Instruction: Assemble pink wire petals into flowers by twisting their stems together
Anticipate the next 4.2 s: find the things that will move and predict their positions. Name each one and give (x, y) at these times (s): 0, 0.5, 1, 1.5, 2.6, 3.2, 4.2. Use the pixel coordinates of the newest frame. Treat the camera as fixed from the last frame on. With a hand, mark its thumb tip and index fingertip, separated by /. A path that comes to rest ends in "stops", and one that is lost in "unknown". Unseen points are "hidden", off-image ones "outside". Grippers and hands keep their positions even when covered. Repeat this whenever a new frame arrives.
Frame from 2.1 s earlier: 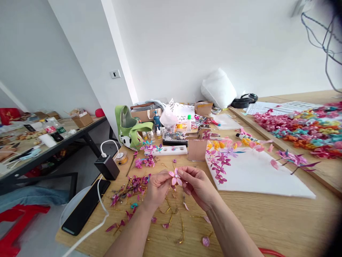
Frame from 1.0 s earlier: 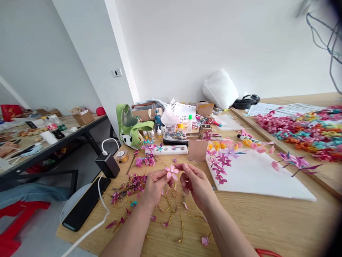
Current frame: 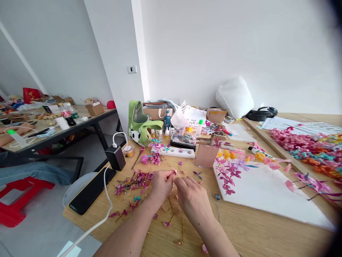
pink five-petal wire flower: (175, 173) (190, 191) (193, 198) (178, 173) (174, 167) (181, 174) (180, 174)
left hand: (174, 174)/(176, 183) (187, 189)/(192, 198) (192, 197)/(197, 209) (178, 175)/(181, 182) (174, 169)/(177, 177) (179, 175)/(184, 181) (179, 176)/(184, 182)
right hand: (181, 184)/(176, 188) (193, 170)/(191, 177) (186, 175)/(185, 183) (208, 167)/(208, 175) (196, 170)/(192, 181) (187, 173)/(182, 172) (184, 173)/(183, 179)

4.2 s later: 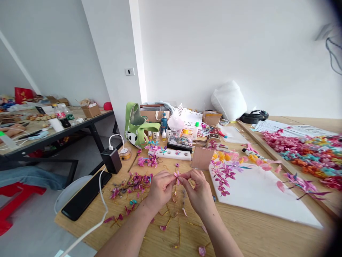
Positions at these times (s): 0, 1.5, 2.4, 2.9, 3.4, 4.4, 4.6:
pink five-petal wire flower: (177, 176) (179, 180) (178, 180) (179, 181) (183, 188) (172, 170) (173, 172)
left hand: (176, 178)/(180, 184) (179, 181)/(185, 186) (178, 181)/(184, 184) (179, 182)/(185, 186) (183, 188)/(190, 193) (172, 173)/(178, 174) (173, 174)/(179, 176)
right hand: (181, 176)/(180, 182) (185, 173)/(183, 183) (184, 175)/(182, 188) (186, 174)/(183, 185) (187, 175)/(187, 186) (182, 176)/(175, 184) (176, 182)/(175, 186)

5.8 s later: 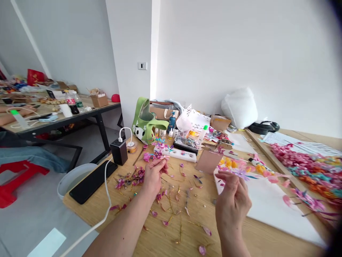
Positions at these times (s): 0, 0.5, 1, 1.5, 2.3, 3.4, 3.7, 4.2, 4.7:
pink five-petal wire flower: (164, 158) (180, 169) (184, 193) (191, 227) (185, 227) (187, 233) outside (173, 201) (179, 207)
left hand: (167, 161)/(168, 160) (182, 172)/(183, 175) (186, 198)/(189, 204) (188, 230)/(191, 247) (190, 235)/(190, 234) (181, 240)/(187, 243) outside (178, 203)/(179, 204) (176, 207)/(180, 213)
right hand: (233, 178)/(216, 178) (264, 200)/(244, 193) (195, 221)/(188, 218) (206, 247)/(196, 253) (237, 237)/(242, 253) (218, 206)/(221, 210) (216, 203)/(219, 207) (235, 230)/(237, 242) (189, 244)/outside

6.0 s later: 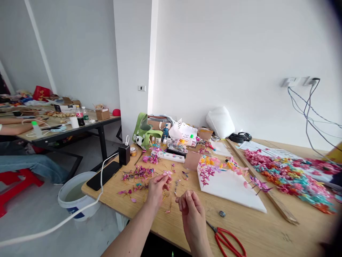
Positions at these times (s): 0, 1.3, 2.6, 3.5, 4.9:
pink five-petal wire flower: (168, 174) (170, 160) (176, 172) (179, 173) (183, 192)
red-handled scissors: (224, 238) (255, 253) (241, 218) stops
left hand: (171, 176)/(171, 176) (171, 162)/(170, 161) (175, 173)/(174, 175) (179, 172)/(182, 179) (180, 190)/(182, 195)
right hand: (188, 191)/(187, 203) (255, 239)/(246, 236) (208, 180)/(208, 185) (184, 171)/(183, 177) (184, 180)/(184, 186)

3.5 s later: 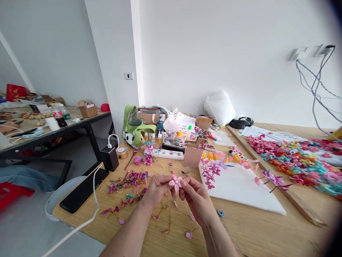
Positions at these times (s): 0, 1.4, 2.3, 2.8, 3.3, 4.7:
pink five-petal wire flower: (176, 183) (182, 213) (177, 203) (176, 199) (179, 214) (180, 218)
left hand: (176, 182)/(180, 190) (178, 210)/(181, 214) (173, 202)/(178, 207) (173, 198)/(175, 204) (175, 211)/(178, 216) (177, 216)/(179, 219)
right hand: (182, 182)/(181, 189) (183, 198)/(182, 203) (186, 197)/(184, 209) (182, 207)/(183, 214) (183, 200)/(183, 209) (180, 200)/(181, 213)

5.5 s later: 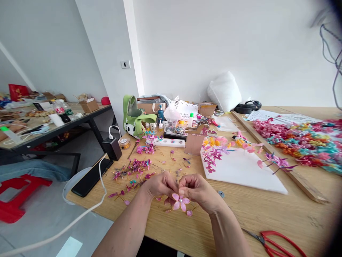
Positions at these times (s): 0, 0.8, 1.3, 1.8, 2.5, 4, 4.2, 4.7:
pink five-petal wire flower: (181, 201) (180, 201) (174, 168) (168, 157) (177, 168) (185, 178) (187, 182) (174, 164)
left hand: (176, 197)/(179, 201) (176, 197)/(178, 201) (173, 168)/(176, 175) (168, 159)/(172, 163) (174, 169)/(177, 176) (181, 177)/(185, 184) (186, 180)/(191, 188) (173, 164)/(177, 164)
right hand: (179, 191)/(182, 195) (179, 182)/(182, 188) (185, 165)/(179, 165) (175, 172)/(174, 176) (182, 173)/(176, 174) (186, 170)/(183, 176) (191, 165)/(190, 172) (186, 168)/(187, 176)

